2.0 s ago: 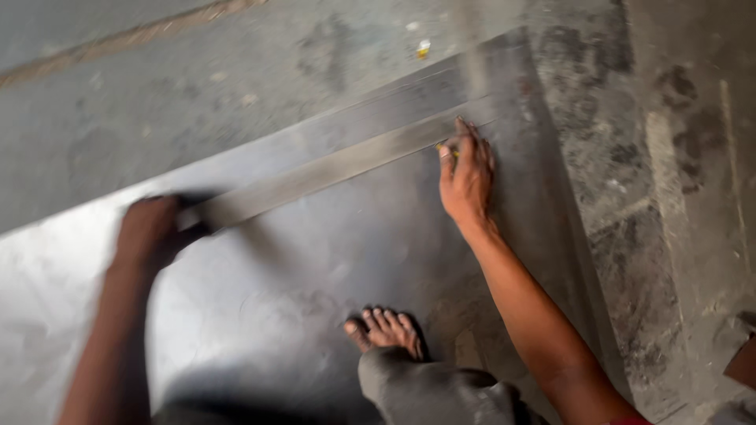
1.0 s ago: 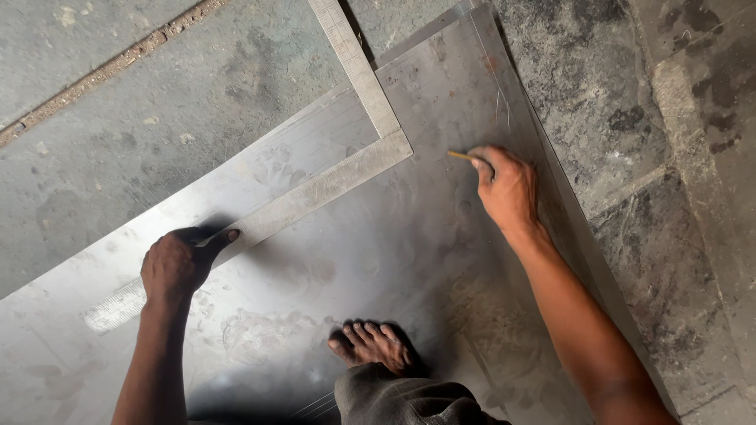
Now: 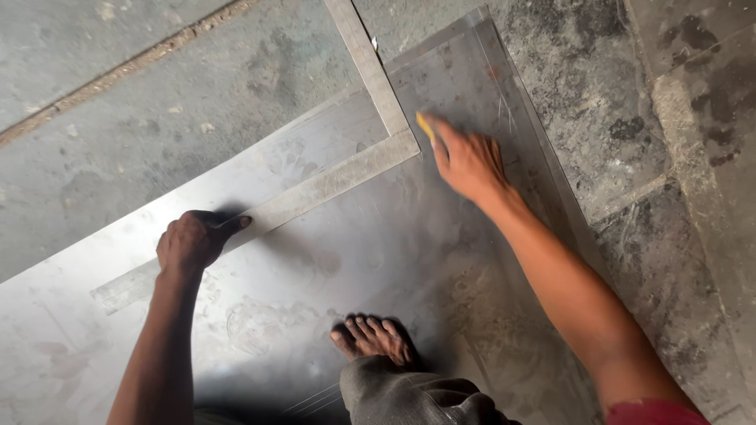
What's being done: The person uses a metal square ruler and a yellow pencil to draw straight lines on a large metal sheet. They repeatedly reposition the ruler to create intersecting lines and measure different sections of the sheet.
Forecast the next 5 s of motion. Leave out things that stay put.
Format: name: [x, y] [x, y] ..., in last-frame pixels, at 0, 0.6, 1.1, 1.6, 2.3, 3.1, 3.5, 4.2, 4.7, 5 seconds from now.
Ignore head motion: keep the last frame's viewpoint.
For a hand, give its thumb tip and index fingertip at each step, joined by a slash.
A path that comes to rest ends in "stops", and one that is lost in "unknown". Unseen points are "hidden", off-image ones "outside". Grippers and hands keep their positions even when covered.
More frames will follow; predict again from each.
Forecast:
L-shaped metal square ruler: [319, 189] [320, 186] [426, 227] [417, 247] [425, 243] [441, 232] [429, 241] stops
yellow pencil: [425, 125] [449, 163] [492, 233] [496, 229] [494, 226] [407, 276] [359, 310] [340, 304] [355, 305] [347, 310]
left hand: [250, 223]/[225, 228] [246, 229]/[223, 231] [349, 291]/[320, 267] [284, 325]/[262, 297] [292, 322]/[275, 290] [301, 316]/[287, 293] [305, 317]/[288, 292] [310, 311]/[290, 287] stops
right hand: [436, 144]/[425, 115] [457, 183]/[453, 159] [493, 236]/[498, 232] [496, 232]/[497, 226] [491, 220]/[514, 189] [401, 273]/[395, 263] [354, 313]/[349, 305] [342, 304]/[340, 301] [348, 312]/[344, 301] [336, 312]/[333, 304]

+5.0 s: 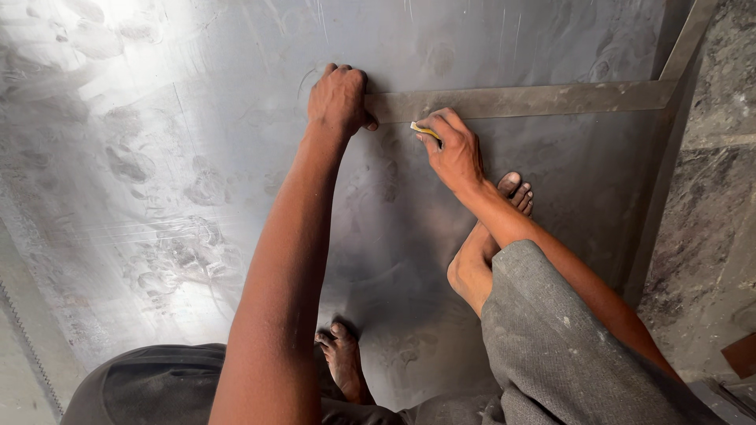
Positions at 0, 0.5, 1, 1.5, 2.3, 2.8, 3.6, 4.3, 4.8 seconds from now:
L-shaped metal square ruler: [532, 100] [532, 100] [517, 104] [414, 47] [386, 60] [391, 49] [390, 62] [390, 37] [396, 34]
yellow pencil: [426, 131] [421, 127] [413, 194] hidden hidden hidden hidden hidden hidden
left hand: [371, 131]/[362, 96] [370, 129]/[361, 95] [346, 134]/[341, 100] [374, 193]/[363, 185] [406, 47]/outside [412, 48]/outside [404, 48]/outside [407, 48]/outside [407, 54]/outside
right hand: [413, 129]/[416, 117] [415, 124]/[415, 117] [407, 201]/[407, 197] [506, 141]/[504, 122] [387, 235]/[417, 217] [383, 234]/[415, 213] [378, 239]/[411, 216] [381, 239]/[412, 218] [385, 238]/[415, 218]

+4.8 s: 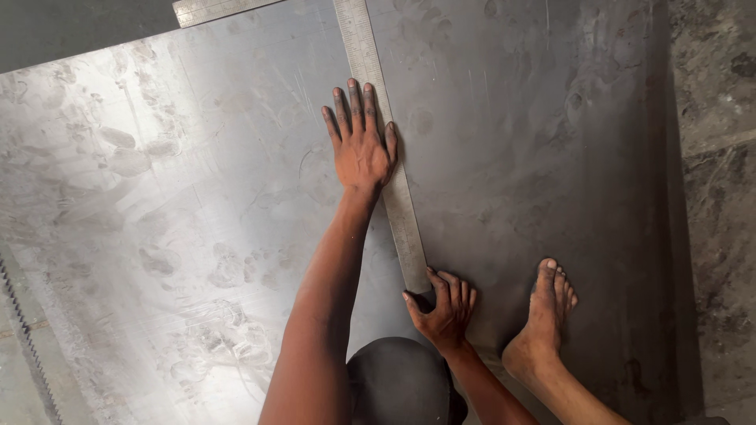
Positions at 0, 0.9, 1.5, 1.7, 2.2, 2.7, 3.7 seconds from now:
L-shaped metal square ruler: [379, 106] [371, 80] [376, 83] [377, 87] [351, 88] [216, 183] [9, 91]
yellow pencil: hidden [398, 43] [414, 140] [418, 166] [447, 237] [391, 45] hidden
left hand: [391, 120]/[365, 79] [394, 120]/[367, 77] [394, 124]/[369, 81] [393, 121]/[368, 79] [375, 138]/[352, 87] [203, 243]/[163, 209] [23, 298]/outside
right hand: [403, 292]/[430, 267] [393, 39]/[399, 28] [433, 257]/[420, 228] [418, 184]/[412, 153] [447, 244]/[450, 224] [403, 62]/[381, 36] outside

